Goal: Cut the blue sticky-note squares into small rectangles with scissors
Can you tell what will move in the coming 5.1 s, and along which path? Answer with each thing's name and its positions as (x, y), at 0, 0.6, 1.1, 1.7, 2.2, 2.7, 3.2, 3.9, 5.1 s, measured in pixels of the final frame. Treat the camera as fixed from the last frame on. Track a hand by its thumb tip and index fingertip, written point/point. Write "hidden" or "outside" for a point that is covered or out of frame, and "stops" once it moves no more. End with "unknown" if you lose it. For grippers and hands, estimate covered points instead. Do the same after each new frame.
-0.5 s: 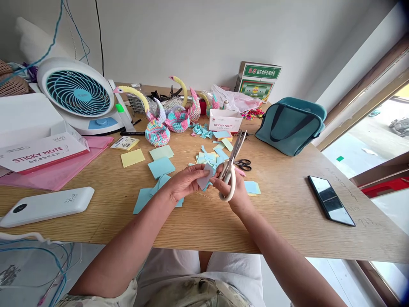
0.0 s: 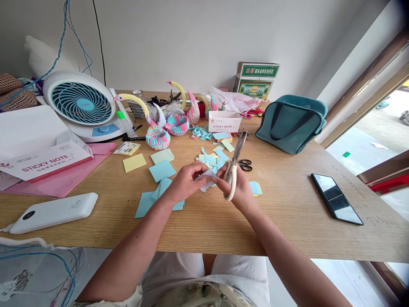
white-handled scissors: (233, 165) (232, 166) (234, 167) (230, 169) (212, 183) (216, 187) (216, 187) (216, 187) (233, 171)
pale lilac paper template: (207, 179) (202, 175) (206, 171) (200, 168) (185, 161) (191, 167) (191, 167) (191, 166) (208, 176)
left hand: (214, 177)/(211, 179) (211, 176)/(207, 179) (214, 171)/(213, 170) (212, 170)/(208, 171) (195, 166)/(194, 162) (200, 171)/(200, 167) (201, 171)/(202, 167) (201, 170)/(201, 166) (216, 174)/(216, 177)
right hand: (211, 179)/(221, 174) (210, 178)/(220, 176) (215, 174)/(222, 175) (211, 177)/(218, 177) (208, 190)/(215, 197) (212, 194)/(222, 203) (211, 194)/(223, 203) (211, 193)/(224, 204) (216, 180)/(224, 181)

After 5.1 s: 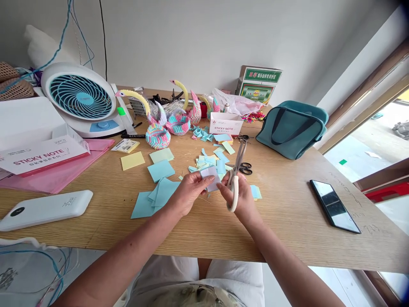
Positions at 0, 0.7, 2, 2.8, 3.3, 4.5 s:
white-handled scissors: (235, 175) (300, 170) (251, 169) (316, 173) (314, 173) (296, 170)
pale lilac paper template: (210, 178) (237, 181) (233, 182) (286, 164) (285, 164) (268, 166)
small blue paper rectangle: hidden hidden (236, 171) (232, 179) (244, 183) (254, 191)
left hand: (219, 177)/(217, 179) (242, 171)/(247, 177) (233, 169)/(241, 171) (232, 172)/(234, 175) (248, 177)/(245, 181) (252, 199)/(257, 180)
right hand: (218, 183)/(226, 184) (278, 166)/(279, 170) (238, 177)/(243, 176) (295, 165)/(297, 171) (294, 165)/(295, 171) (277, 166)/(281, 170)

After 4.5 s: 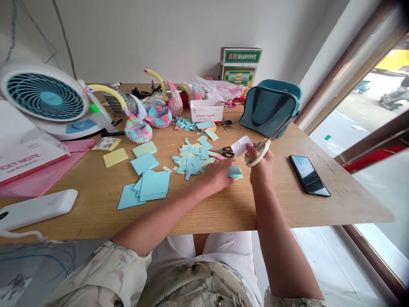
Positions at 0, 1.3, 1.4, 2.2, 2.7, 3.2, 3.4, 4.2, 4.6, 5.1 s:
white-handled scissors: (265, 145) (210, 163) (209, 163) (215, 156) (213, 157) (220, 156) (215, 158) stops
pale lilac paper template: (241, 146) (196, 177) (196, 177) (197, 168) (193, 174) (196, 165) (195, 166) (196, 170) (195, 169) (192, 167)
blue sticky-note square: (155, 182) (146, 173) (146, 168) (187, 158) (183, 161) (188, 154) (190, 155) (190, 160) (193, 158) (191, 157)
left hand: (234, 179)/(237, 162) (157, 175)/(152, 153) (158, 170)/(155, 152) (197, 163)/(191, 155) (196, 168)/(191, 157) (197, 167)/(198, 164) (196, 165)/(196, 166) (198, 168)/(195, 169) (197, 168)/(195, 168) (195, 166)/(191, 170)
right hand: (248, 144)/(254, 148) (199, 173)/(206, 172) (197, 172)/(205, 172) (200, 164)/(209, 165) (196, 167)/(206, 165) (202, 164)/(211, 163) (198, 167)/(207, 166) stops

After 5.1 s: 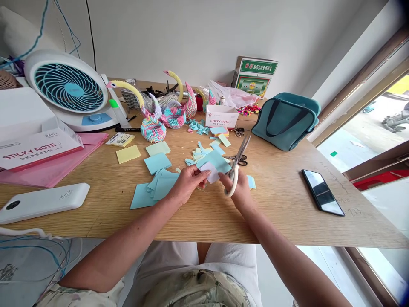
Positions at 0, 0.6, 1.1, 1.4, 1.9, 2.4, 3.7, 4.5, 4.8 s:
white-handled scissors: (236, 165) (231, 169) (224, 169) (229, 164) (229, 165) (236, 163) (231, 165) stops
pale lilac paper template: (210, 172) (172, 144) (190, 158) (202, 169) (207, 170) (214, 163) (209, 165) stops
blue sticky-note square: (214, 163) (173, 133) (195, 150) (208, 162) (212, 163) (218, 159) (213, 161) stops
left hand: (214, 172)/(208, 175) (176, 143)/(166, 149) (194, 156)/(189, 162) (206, 168)/(202, 170) (209, 168)/(201, 166) (213, 175)/(218, 174) (209, 169)/(213, 163) stops
right hand: (219, 173)/(226, 175) (218, 174)/(221, 179) (213, 178)/(215, 179) (214, 173)/(219, 175) (213, 175)/(220, 175) stops

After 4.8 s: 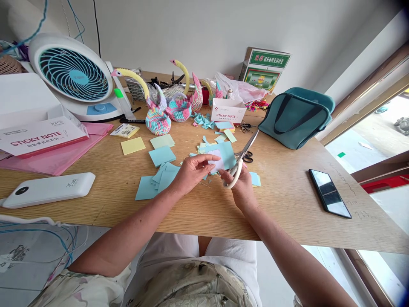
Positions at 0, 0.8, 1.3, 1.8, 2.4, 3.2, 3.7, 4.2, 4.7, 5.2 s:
white-handled scissors: (240, 160) (240, 159) (241, 161) (240, 161) (240, 160) (239, 161) (236, 154) (225, 162) (218, 168) (218, 165)
pale lilac paper template: (215, 160) (215, 161) (215, 162) (214, 163) (214, 164) (213, 163) (198, 139) (192, 143) (192, 145) (190, 142)
blue sticky-note square: (220, 156) (221, 156) (222, 156) (222, 157) (221, 157) (220, 157) (203, 131) (198, 137) (198, 139) (196, 136)
left hand: (216, 166)/(220, 160) (217, 167)/(221, 161) (215, 165)/(220, 163) (215, 163)/(218, 163) (215, 164)/(218, 162) (215, 165)/(216, 160) (200, 141)/(199, 136) (193, 144)/(193, 141) (193, 145)/(194, 143) (192, 142)/(192, 140)
right hand: (219, 170)/(228, 169) (221, 168)/(228, 169) (220, 169)/(229, 169) (220, 169)/(229, 169) (220, 170)/(228, 169) (219, 170)/(228, 169) (230, 159)/(223, 163) (219, 165)/(215, 171) (213, 172)/(214, 176) (213, 171)/(218, 174)

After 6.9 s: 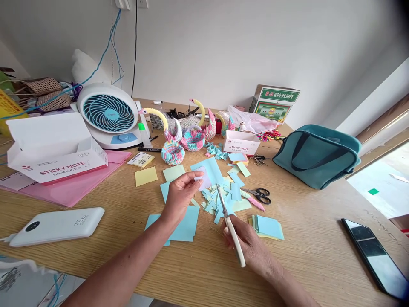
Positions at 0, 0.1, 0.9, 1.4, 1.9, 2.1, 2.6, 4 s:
white-handled scissors: (228, 222) (227, 222) (225, 221) (227, 222) (227, 220) (230, 218) (248, 209) (253, 205)
pale lilac paper template: (203, 178) (202, 178) (204, 180) (208, 183) (209, 185) (204, 181) (218, 197) (223, 200)
blue sticky-note square: (208, 171) (207, 171) (210, 173) (213, 176) (214, 178) (209, 173) (224, 191) (229, 197)
left hand: (205, 181)/(202, 175) (205, 180)/(203, 175) (205, 183)/(204, 177) (208, 184)/(207, 178) (208, 186)/(209, 180) (205, 182)/(205, 176) (218, 200)/(222, 193) (224, 205)/(227, 199)
right hand: (222, 227)/(229, 239) (221, 226)/(228, 238) (220, 226)/(224, 239) (220, 222)/(221, 237) (219, 222)/(224, 235) (224, 220)/(226, 234) (227, 212)/(233, 210) (232, 210)/(241, 214)

